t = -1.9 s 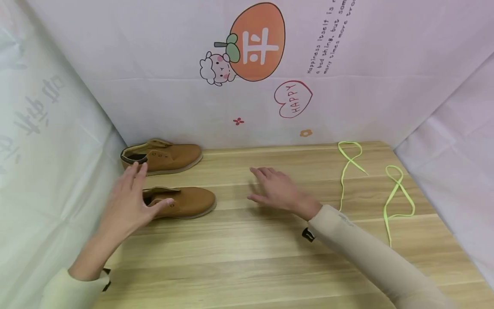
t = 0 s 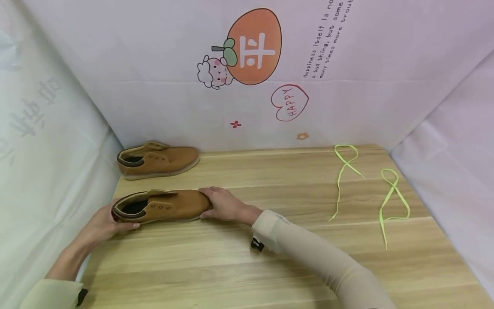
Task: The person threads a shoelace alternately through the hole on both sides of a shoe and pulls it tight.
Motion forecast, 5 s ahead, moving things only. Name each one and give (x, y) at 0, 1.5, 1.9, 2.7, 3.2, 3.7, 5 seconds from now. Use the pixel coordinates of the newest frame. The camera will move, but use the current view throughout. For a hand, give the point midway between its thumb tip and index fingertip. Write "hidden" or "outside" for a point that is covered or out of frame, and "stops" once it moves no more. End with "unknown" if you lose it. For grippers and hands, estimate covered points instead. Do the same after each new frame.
brown leather shoe: (163, 207) (217, 211) (227, 213) (232, 216) stops
left hand: (140, 213) (194, 216) (205, 218) (209, 220) (207, 214) (217, 208) (241, 218)
right hand: (204, 203) (257, 208) (267, 210) (270, 213) (275, 212) (296, 210) (334, 220)

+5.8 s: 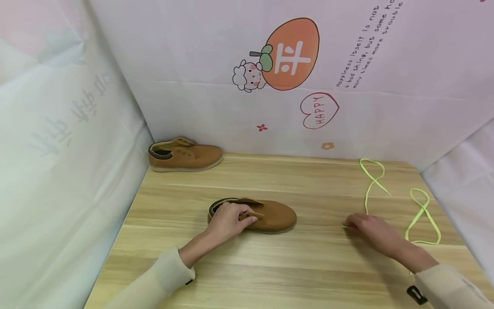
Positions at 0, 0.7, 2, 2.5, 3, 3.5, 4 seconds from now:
neon yellow shoelace: (372, 182) (371, 189) (338, 219) (338, 220) stops
right hand: (352, 229) (331, 226) (273, 237) (269, 233) (267, 229) (267, 227) (268, 220)

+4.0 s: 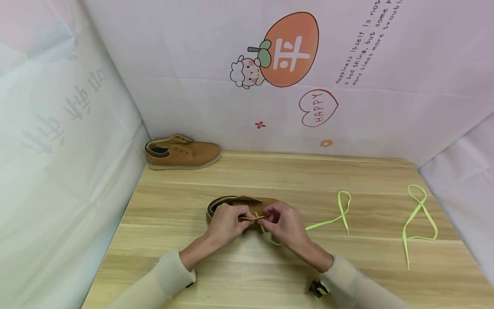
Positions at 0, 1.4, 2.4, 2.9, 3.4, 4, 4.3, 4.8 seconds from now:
neon yellow shoelace: (334, 221) (332, 220) (281, 230) (263, 229) (259, 223) (259, 218) stops
left hand: (258, 222) (254, 225) (255, 224) (256, 223) (257, 223) (260, 209) (257, 195) (259, 199)
right hand: (266, 219) (265, 215) (289, 179) (305, 154) (309, 148) (309, 160) (303, 166) (295, 182)

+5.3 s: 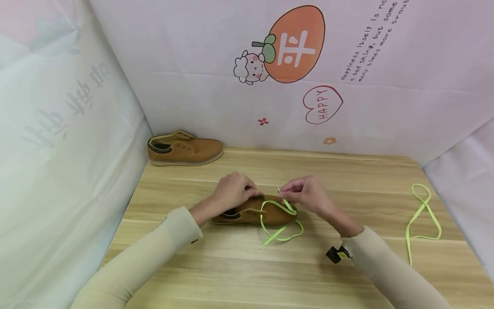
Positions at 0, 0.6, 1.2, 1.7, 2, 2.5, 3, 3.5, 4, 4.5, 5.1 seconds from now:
right hand: (285, 195) (273, 201) (269, 201) (267, 200) (266, 200) (265, 197) (267, 194) (265, 195) (264, 197) (265, 194) (281, 168)

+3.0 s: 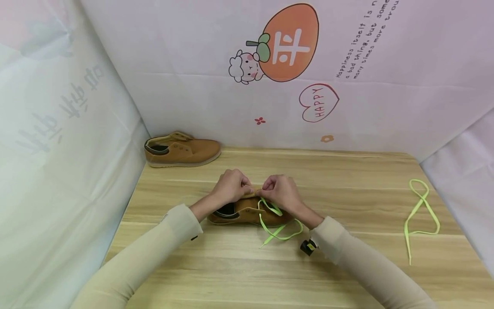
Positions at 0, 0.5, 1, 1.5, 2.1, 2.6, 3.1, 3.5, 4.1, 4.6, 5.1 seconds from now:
neon yellow shoelace: (261, 215) (261, 215) (261, 215) (261, 215) (261, 214) (258, 205) (259, 200) (263, 192) (268, 188) stops
right hand: (265, 193) (262, 194) (262, 197) (263, 194) (278, 167) (300, 147) (321, 135) (336, 132) (349, 130) (353, 131) (348, 131)

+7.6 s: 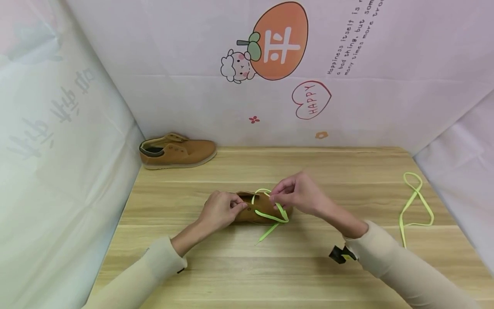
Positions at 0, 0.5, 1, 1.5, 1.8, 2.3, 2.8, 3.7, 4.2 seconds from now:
neon yellow shoelace: (274, 210) (269, 218) (266, 222) (264, 222) (263, 222) (262, 219) (264, 228) (264, 219) (262, 220)
right hand: (276, 201) (267, 213) (260, 215) (258, 215) (259, 214) (257, 212) (255, 208) (254, 214) (253, 208)

